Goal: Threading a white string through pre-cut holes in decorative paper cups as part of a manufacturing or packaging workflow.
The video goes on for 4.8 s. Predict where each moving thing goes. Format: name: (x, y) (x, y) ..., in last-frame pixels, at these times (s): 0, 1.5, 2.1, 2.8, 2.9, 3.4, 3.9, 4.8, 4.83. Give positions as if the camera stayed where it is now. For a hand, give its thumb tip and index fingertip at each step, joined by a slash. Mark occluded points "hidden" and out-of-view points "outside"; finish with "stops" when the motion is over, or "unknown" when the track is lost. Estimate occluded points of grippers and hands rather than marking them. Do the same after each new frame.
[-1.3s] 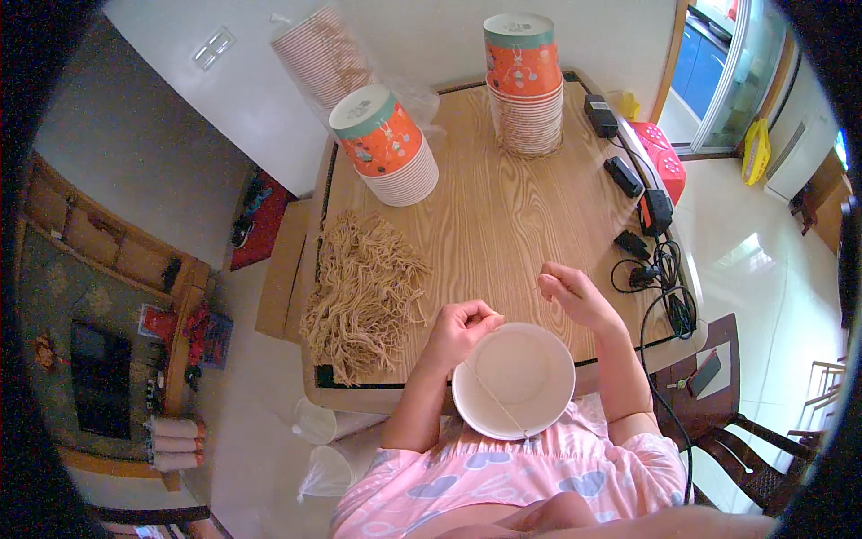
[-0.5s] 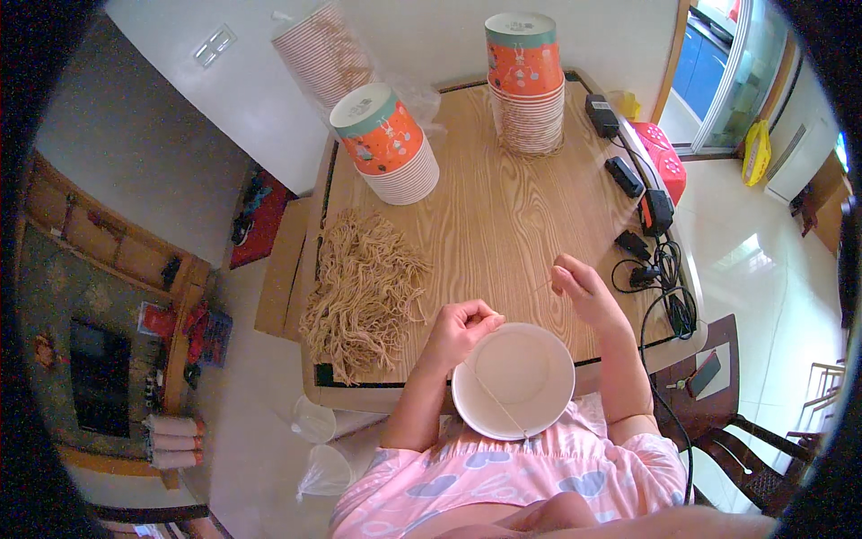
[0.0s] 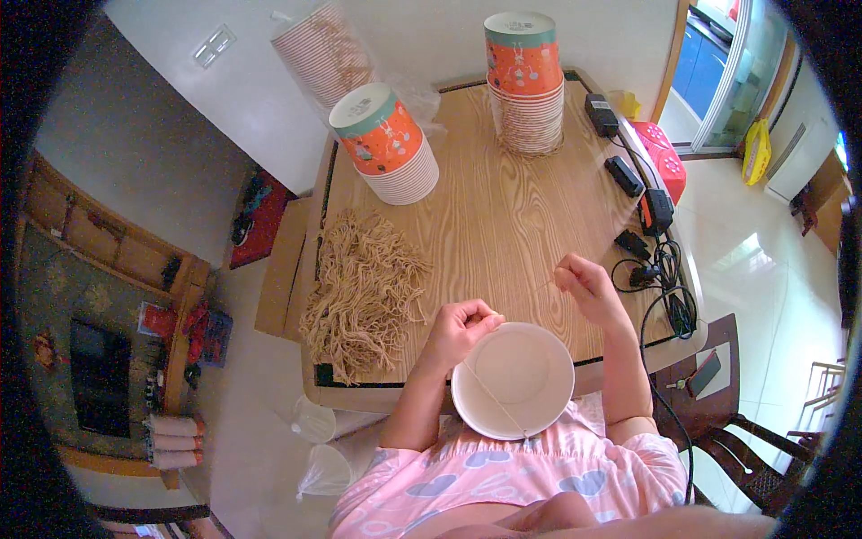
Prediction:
thin beige string: (492, 396) (459, 365) (476, 394) (477, 392) (475, 390) (488, 393) (470, 354) (502, 365) (502, 365)
right hand: (558, 273)/(562, 284) (496, 302)/(501, 311) (501, 290)/(505, 302) (501, 293)/(505, 304) (499, 294)/(502, 305) (501, 302)/(505, 308) (516, 316)/(517, 312) stops

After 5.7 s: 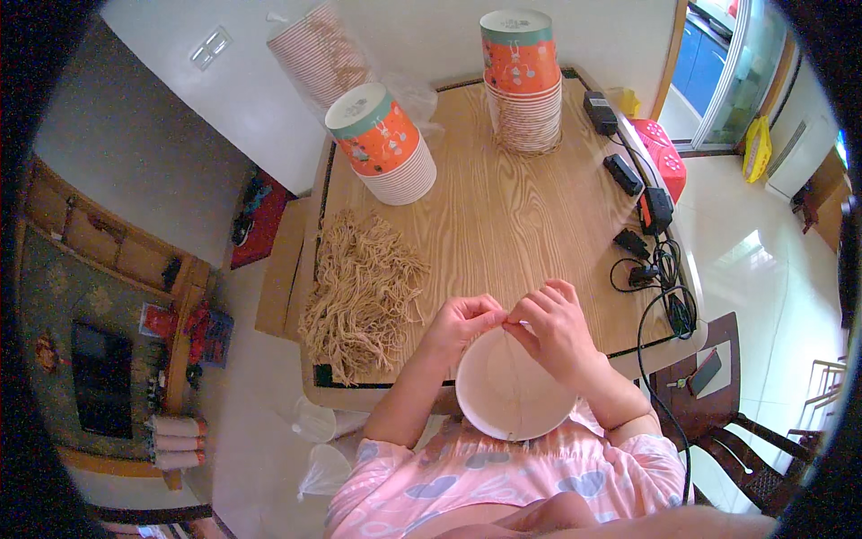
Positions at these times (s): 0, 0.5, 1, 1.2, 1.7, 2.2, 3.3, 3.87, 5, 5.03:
left hand: (500, 316)/(501, 322) (497, 317)/(498, 318) (495, 309)/(497, 305) (495, 313)/(497, 305) (496, 312)/(495, 306) (491, 312)/(491, 306) (488, 313)/(487, 306) (493, 319)/(491, 321) (486, 303)/(487, 294) (487, 302)/(487, 290)
right hand: (510, 326)/(520, 320) (516, 319)/(523, 308) (511, 318)/(512, 312) (511, 315)/(513, 310) (509, 315)/(511, 308) (509, 314)/(509, 309) (507, 311)/(509, 310) (507, 309)/(506, 307) stops

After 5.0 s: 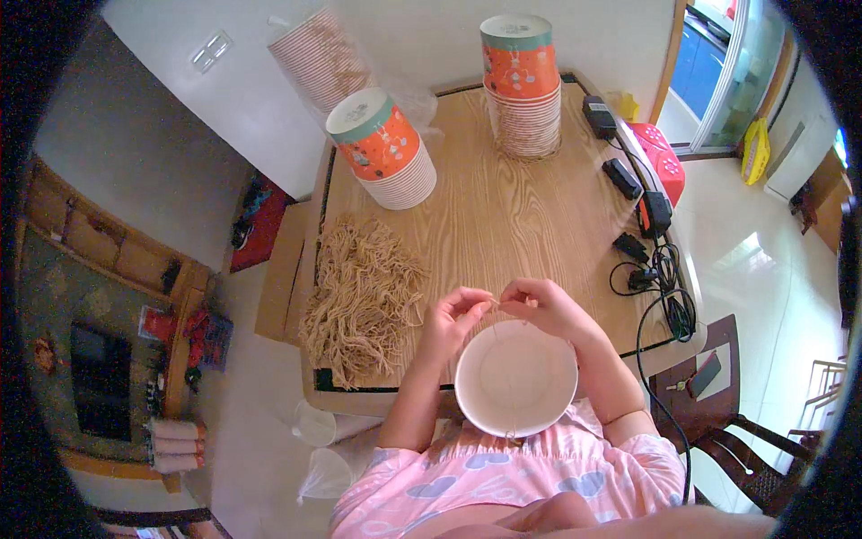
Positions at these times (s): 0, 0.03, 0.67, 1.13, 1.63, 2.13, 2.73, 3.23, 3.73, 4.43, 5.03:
left hand: (487, 307)/(487, 298) (488, 306)/(488, 294) (490, 299)/(493, 295) (492, 291)/(491, 290) (498, 304)/(495, 300) (485, 315)/(482, 315) (515, 320)/(508, 299) (510, 312)/(505, 309) (505, 309)/(501, 307) (508, 301)/(505, 294) (497, 306)/(494, 300)

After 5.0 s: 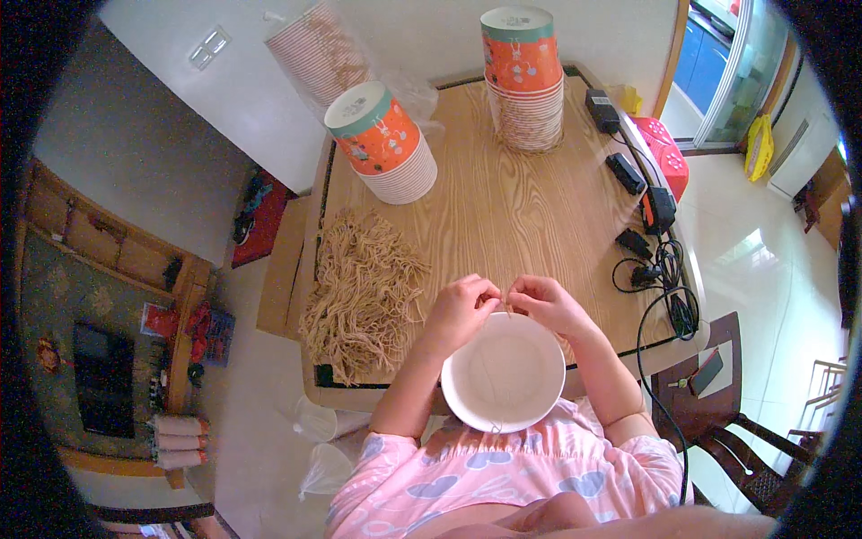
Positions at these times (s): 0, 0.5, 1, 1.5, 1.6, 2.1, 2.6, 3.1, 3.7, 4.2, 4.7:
orange and teal paper cup: (504, 371) (504, 371) (504, 372) (505, 369) (505, 369) (505, 380) (512, 370) (514, 383) stops
thin beige string: (489, 367) (489, 367) (500, 367) (505, 367) (497, 364) (502, 372) (492, 365) (493, 392) (499, 397) stops
left hand: (498, 303)/(495, 296) (499, 299)/(496, 294) (506, 297)/(498, 295) (503, 298)/(496, 296) (504, 301)/(496, 299) (502, 311)/(498, 308) (496, 309)/(496, 301) (502, 340)/(504, 333) (503, 344)/(503, 339) (502, 342)/(501, 333) (506, 360)/(506, 346)
right hand: (510, 300)/(511, 305) (506, 301)/(508, 305) (504, 305)/(507, 307) (510, 301)/(514, 303) (513, 298)/(517, 300) (512, 314)/(515, 318) (516, 303)/(518, 310) (518, 341)/(522, 342) (523, 341)/(527, 346) (523, 362)/(525, 356) (523, 351)/(528, 351)

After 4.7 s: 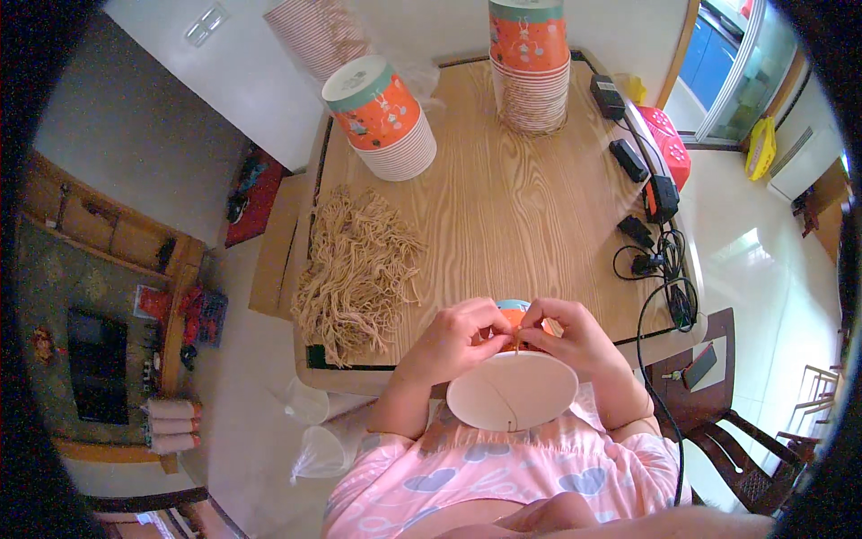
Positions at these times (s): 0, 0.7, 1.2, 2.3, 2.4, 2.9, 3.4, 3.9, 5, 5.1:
thin beige string: (494, 385) (492, 384) (494, 384) (493, 380) (492, 381) (491, 377) (482, 370) (484, 366) (489, 355) (487, 337)
left hand: (505, 344)/(506, 330) (504, 329)/(506, 326) (508, 326)/(506, 322) (502, 321)/(498, 318) (505, 324)/(499, 321) (505, 322)/(499, 319) (506, 335)/(500, 331) (501, 332)/(494, 328) (498, 321)/(489, 318) (496, 307)/(487, 305)
right hand: (523, 336)/(528, 335) (525, 356)/(528, 335) (524, 351)/(524, 335) (523, 358)/(525, 341) (524, 355)/(526, 338) (524, 351)/(527, 332) (525, 380)/(520, 364) (529, 373)/(518, 353) (530, 357)/(524, 343) (528, 344)/(522, 332)

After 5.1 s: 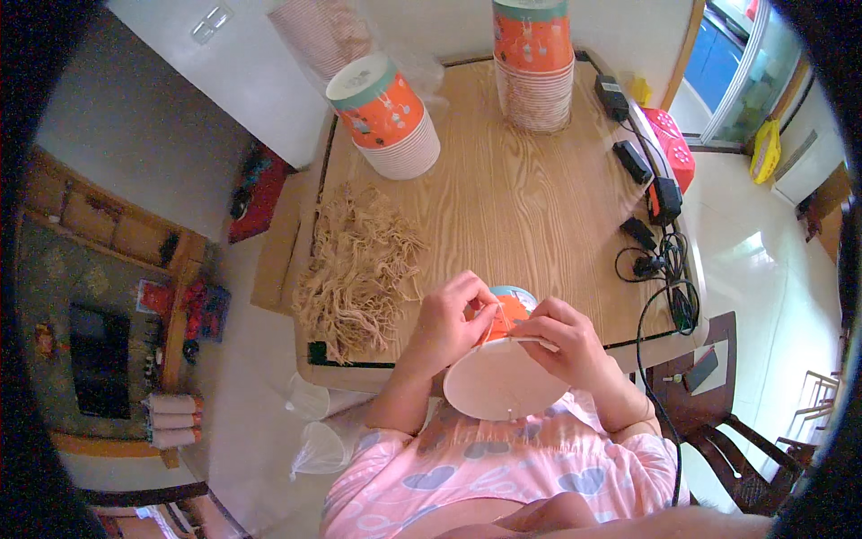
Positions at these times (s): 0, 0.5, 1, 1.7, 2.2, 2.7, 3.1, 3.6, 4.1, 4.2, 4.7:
orange and teal paper cup: (506, 357) (447, 266) (431, 242) (450, 233) (452, 185) (501, 9) outside (532, 1) (530, 17) stops
thin beige string: (486, 337) (504, 284) (489, 262) (480, 236) (487, 178) (526, 19) hidden hidden hidden hidden hidden
left hand: (496, 308)/(487, 304) (502, 319)/(494, 316) (478, 274)/(464, 275) (469, 232)/(467, 218) (463, 213)/(472, 217) (477, 193)/(467, 169) (495, 205)/(487, 198) (496, 212)/(492, 203) stops
right hand: (527, 345)/(521, 333) (495, 250)/(503, 232) (505, 249)/(505, 253) (483, 236)/(484, 226) (518, 171)/(505, 141) (573, 34)/(575, 9) outside outside (583, 3)/outside (584, 3)/outside (586, 9)/outside

